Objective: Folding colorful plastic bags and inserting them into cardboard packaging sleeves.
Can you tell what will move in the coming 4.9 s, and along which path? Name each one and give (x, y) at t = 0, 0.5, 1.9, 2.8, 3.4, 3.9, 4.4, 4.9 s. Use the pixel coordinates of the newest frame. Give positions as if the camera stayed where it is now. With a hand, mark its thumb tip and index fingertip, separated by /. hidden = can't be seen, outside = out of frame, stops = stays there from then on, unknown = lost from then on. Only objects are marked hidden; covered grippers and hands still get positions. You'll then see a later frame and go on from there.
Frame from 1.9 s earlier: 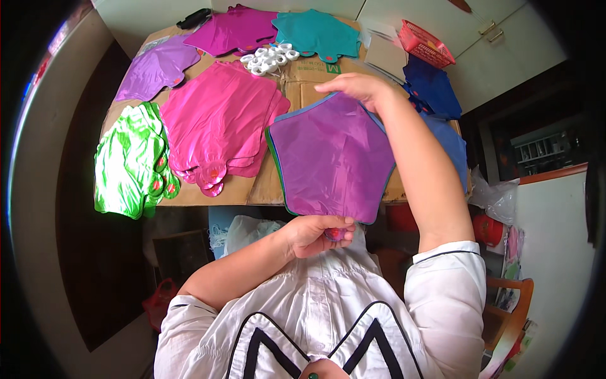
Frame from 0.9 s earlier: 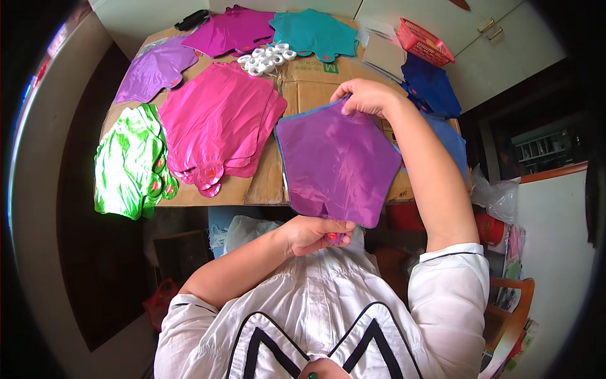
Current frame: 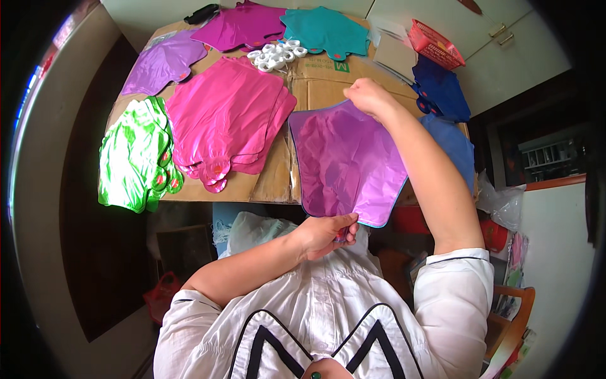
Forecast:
left hand: (355, 214)/(355, 223) (360, 213)/(364, 223) (359, 216)/(362, 221) (342, 217)/(356, 222) (356, 211)/(360, 219) stops
right hand: (352, 96)/(349, 97) (349, 92)/(353, 81) (350, 108)/(349, 105) (361, 113)/(350, 109) (357, 110)/(347, 106) (366, 103)/(358, 98) (346, 88)/(357, 94) (350, 90)/(353, 90)

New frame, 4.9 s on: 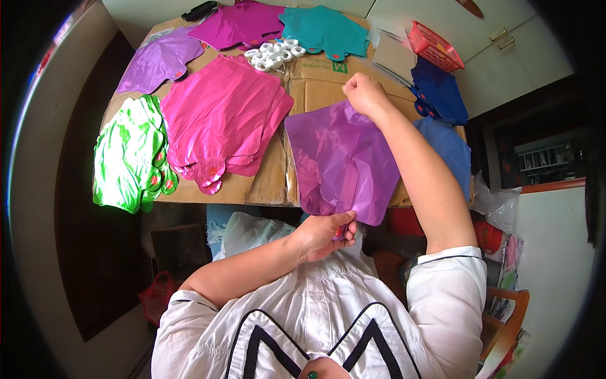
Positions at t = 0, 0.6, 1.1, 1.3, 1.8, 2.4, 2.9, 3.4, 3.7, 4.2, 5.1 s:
stack of purple and pink foil balloons: (344, 161) (345, 157) (349, 169) (351, 175) (354, 163) (357, 161) (354, 162) (355, 164) (356, 163) (357, 167) (346, 155)
left hand: (352, 210)/(355, 221) (354, 207)/(358, 215) (357, 210)/(362, 222) (360, 212)/(363, 222) (357, 208)/(358, 219) (356, 205)/(356, 218) (319, 199)/(321, 197) (327, 190)/(345, 131) (323, 202)/(342, 130) (324, 203)/(343, 128) (326, 202)/(342, 116)
right hand: (347, 91)/(351, 91) (353, 101)/(345, 97) (314, 146)/(294, 142) (314, 160)/(305, 162) (349, 147)/(345, 142) (360, 153)/(355, 147) (360, 155)/(358, 149) (362, 157)/(363, 152) (383, 219)/(397, 225) (396, 159)/(399, 177) (338, 156)/(344, 149)

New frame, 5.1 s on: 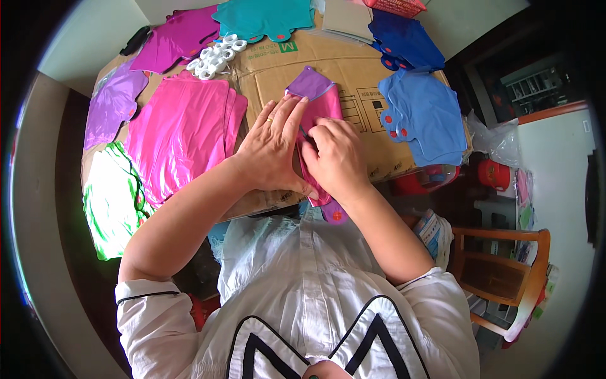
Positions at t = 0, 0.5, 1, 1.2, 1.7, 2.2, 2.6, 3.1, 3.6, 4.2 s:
stack of purple and pink foil balloons: (318, 137) (317, 138) (319, 147) (317, 150) (323, 145) (319, 145) (329, 142) (332, 174) (326, 235) (325, 199)
left hand: (312, 192)/(302, 98) (307, 199)/(315, 115) (309, 197)/(312, 125) (308, 199)/(309, 125) (312, 201)/(314, 126) (310, 165)/(306, 113) (323, 159)/(328, 150) (316, 190)/(329, 182) (301, 179)/(332, 166) (295, 167)/(310, 170)
right hand: (310, 141)/(314, 132) (310, 144)/(310, 138) (312, 123)/(314, 95) (305, 141)/(312, 96) (363, 245)/(354, 213) (329, 132)/(333, 134) (344, 153)/(342, 149) (348, 185)/(341, 182) (362, 187)/(359, 206) (348, 185)/(335, 171)

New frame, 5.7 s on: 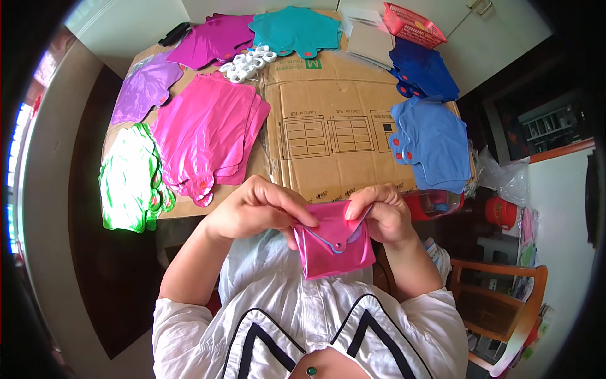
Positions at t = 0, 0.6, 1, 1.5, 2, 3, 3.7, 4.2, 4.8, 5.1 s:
stack of purple and pink foil balloons: (333, 239) (326, 224) (321, 200) (326, 211) (322, 200) (321, 189) (300, 190) (317, 180) (330, 173) (324, 197)
left hand: (284, 219)/(312, 219) (315, 197)/(320, 202) (306, 211)/(314, 210) (304, 222)/(304, 183) (300, 214)/(286, 164) (302, 203)/(282, 150) (293, 188)/(274, 146) (300, 201)/(272, 140) (292, 188)/(298, 179) (279, 188)/(301, 178)
right hand: (360, 212)/(352, 214) (343, 214)/(333, 192) (334, 215)/(330, 216) (340, 211)/(330, 205) (346, 177)/(330, 182) (344, 173)/(334, 172) (303, 213)/(286, 163) (334, 202)/(324, 197) (336, 195)/(330, 196) (338, 197)/(336, 179)

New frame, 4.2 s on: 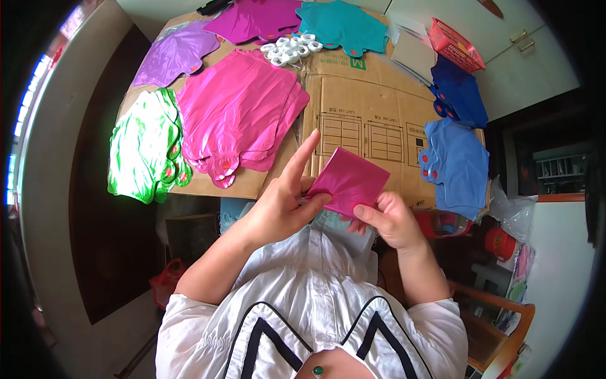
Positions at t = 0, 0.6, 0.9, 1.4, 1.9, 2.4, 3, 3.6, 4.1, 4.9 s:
stack of purple and pink foil balloons: (348, 182) (362, 178) (351, 201) (339, 200) (339, 198) (345, 195) (347, 180) (348, 166) (351, 163) (345, 163)
left hand: (327, 200)/(311, 132) (323, 186)/(329, 178) (310, 183)/(332, 177) (325, 229)/(333, 215) (320, 226)/(329, 212) (319, 227)/(332, 211) (320, 252)/(349, 231) (341, 232)/(355, 223) (343, 226)/(356, 220) (342, 219)/(346, 226)
right hand: (360, 208)/(349, 200) (364, 200)/(356, 200) (365, 203)/(367, 185) (373, 194)/(360, 183) (371, 168)/(352, 176) (365, 179)/(358, 186) (373, 122)/(367, 130) (371, 116)/(367, 123) (372, 114)/(372, 124) (333, 161)/(314, 148)

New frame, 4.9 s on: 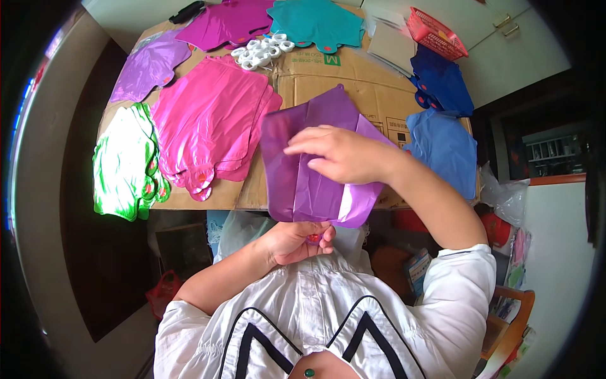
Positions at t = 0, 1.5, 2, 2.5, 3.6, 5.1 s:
stack of purple and pink foil balloons: (324, 166) (327, 165) (327, 166) (326, 163) (329, 163) (339, 166)
left hand: (326, 223)/(330, 230) (327, 225)/(333, 229) (325, 231)/(329, 240) (331, 226)/(337, 231) (337, 218)/(340, 225) (336, 219)/(337, 225)
right hand: (311, 166)/(290, 154) (358, 125)/(365, 108) (347, 118)/(344, 112) (348, 118)/(348, 117) (308, 107)/(305, 93) (345, 153)/(343, 148)

